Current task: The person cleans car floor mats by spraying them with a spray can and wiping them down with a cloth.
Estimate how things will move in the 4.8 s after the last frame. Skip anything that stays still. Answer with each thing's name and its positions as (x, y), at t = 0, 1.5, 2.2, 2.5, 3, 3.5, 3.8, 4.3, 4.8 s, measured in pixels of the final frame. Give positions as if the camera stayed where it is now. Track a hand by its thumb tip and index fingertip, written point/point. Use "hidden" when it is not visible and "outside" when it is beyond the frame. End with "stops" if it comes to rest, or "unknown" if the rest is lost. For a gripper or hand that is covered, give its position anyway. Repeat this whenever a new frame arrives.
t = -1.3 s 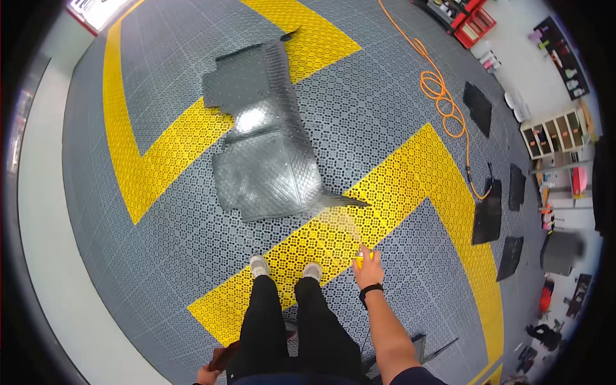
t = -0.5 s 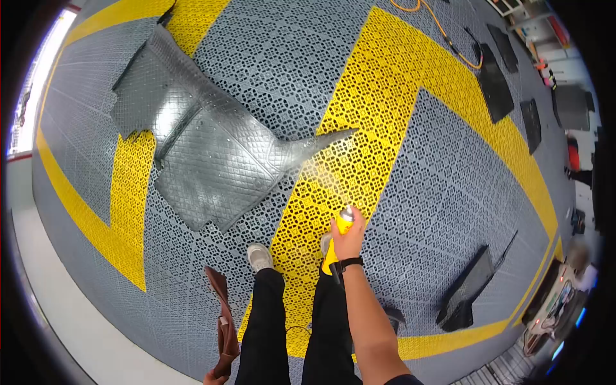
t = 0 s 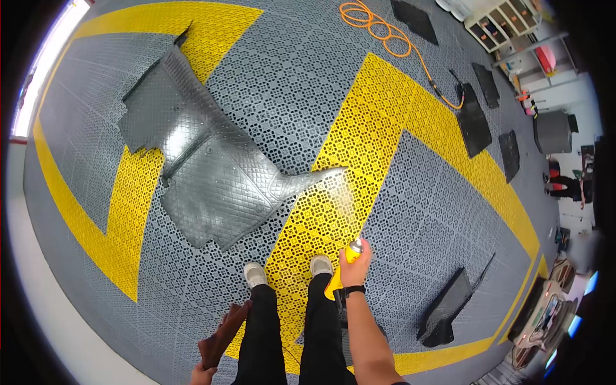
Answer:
yellow spray can: (345, 267) (142, 189) (97, 157) (96, 114) (90, 80) (88, 160) (91, 178) (82, 131) (92, 77)
brown cloth: (222, 335) (154, 349) (90, 302) (74, 278) (65, 232) hidden hidden hidden hidden
left hand: (216, 368)/(213, 366) (153, 356)/(157, 354) (91, 293)/(96, 293) (75, 273)/(81, 275) (58, 242)/(63, 245) (46, 213)/(49, 215) (45, 195)/(47, 196) (39, 174)/(41, 174) (48, 147)/(51, 149)
right hand: (340, 250)/(361, 238) (140, 194)/(141, 168) (99, 139)/(104, 116) (100, 97)/(107, 77) (95, 67)/(102, 49) (97, 140)/(102, 133) (102, 161)/(106, 162) (87, 120)/(95, 110) (97, 69)/(106, 58)

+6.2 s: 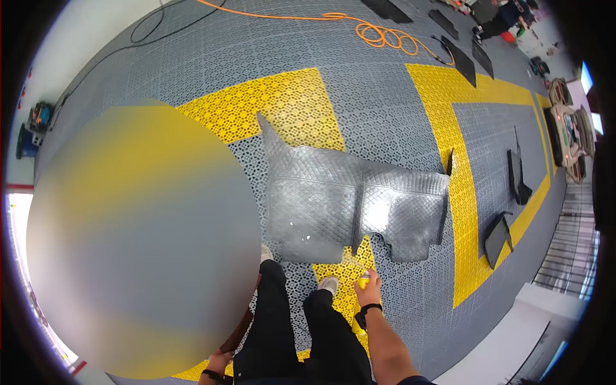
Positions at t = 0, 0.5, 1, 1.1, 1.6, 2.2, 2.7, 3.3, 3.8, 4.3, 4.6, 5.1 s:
yellow spray can: (364, 287) (381, 304) (376, 315) (371, 314) (353, 317) (406, 316) (437, 311) (393, 321) (320, 307) (352, 323) (370, 307) (373, 299)
brown cloth: (238, 334) (267, 315) (299, 292) (306, 287) (240, 328) (273, 314) (308, 316) (348, 284) (291, 283) (266, 254) (312, 231) (311, 213)
left hand: (233, 351)/(233, 346) (229, 340)/(227, 333) (255, 341)/(253, 331) (242, 345)/(237, 335) (235, 345)/(233, 342) (242, 343)/(244, 335) (298, 332)/(297, 315) (329, 317)/(334, 304) (277, 305)/(288, 284) (266, 265)/(275, 251) (306, 263)/(326, 248) (311, 213)/(316, 198)
right hand: (354, 282)/(368, 268) (370, 301)/(382, 288) (370, 310)/(386, 302) (362, 309)/(377, 301) (346, 315)/(358, 303) (402, 306)/(417, 301) (433, 302)/(448, 298) (381, 319)/(405, 306) (314, 310)/(334, 287) (348, 321)/(366, 310) (370, 310)/(385, 307) (375, 308)/(385, 316)

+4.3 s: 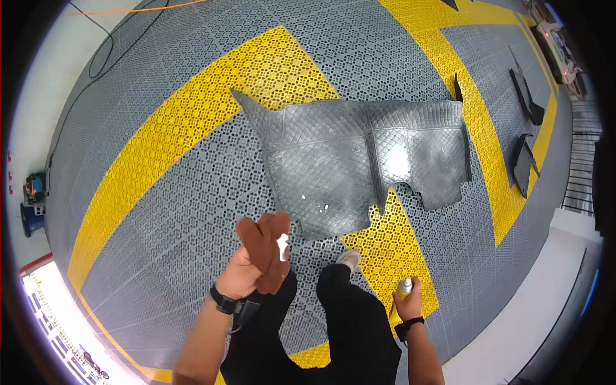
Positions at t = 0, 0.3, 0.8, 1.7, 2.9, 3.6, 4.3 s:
yellow spray can: (400, 298) (416, 273) (416, 261) (413, 250) stops
brown cloth: (267, 248) (326, 199) (322, 178) hidden (365, 210) (322, 187) (311, 240)
left hand: (270, 263)/(277, 241) (329, 239)/(348, 216) (322, 179)/(323, 161) unknown
right hand: (395, 295)/(413, 278) (415, 273)/(432, 266) (420, 268)/(431, 273) (377, 198)/(378, 195) stops

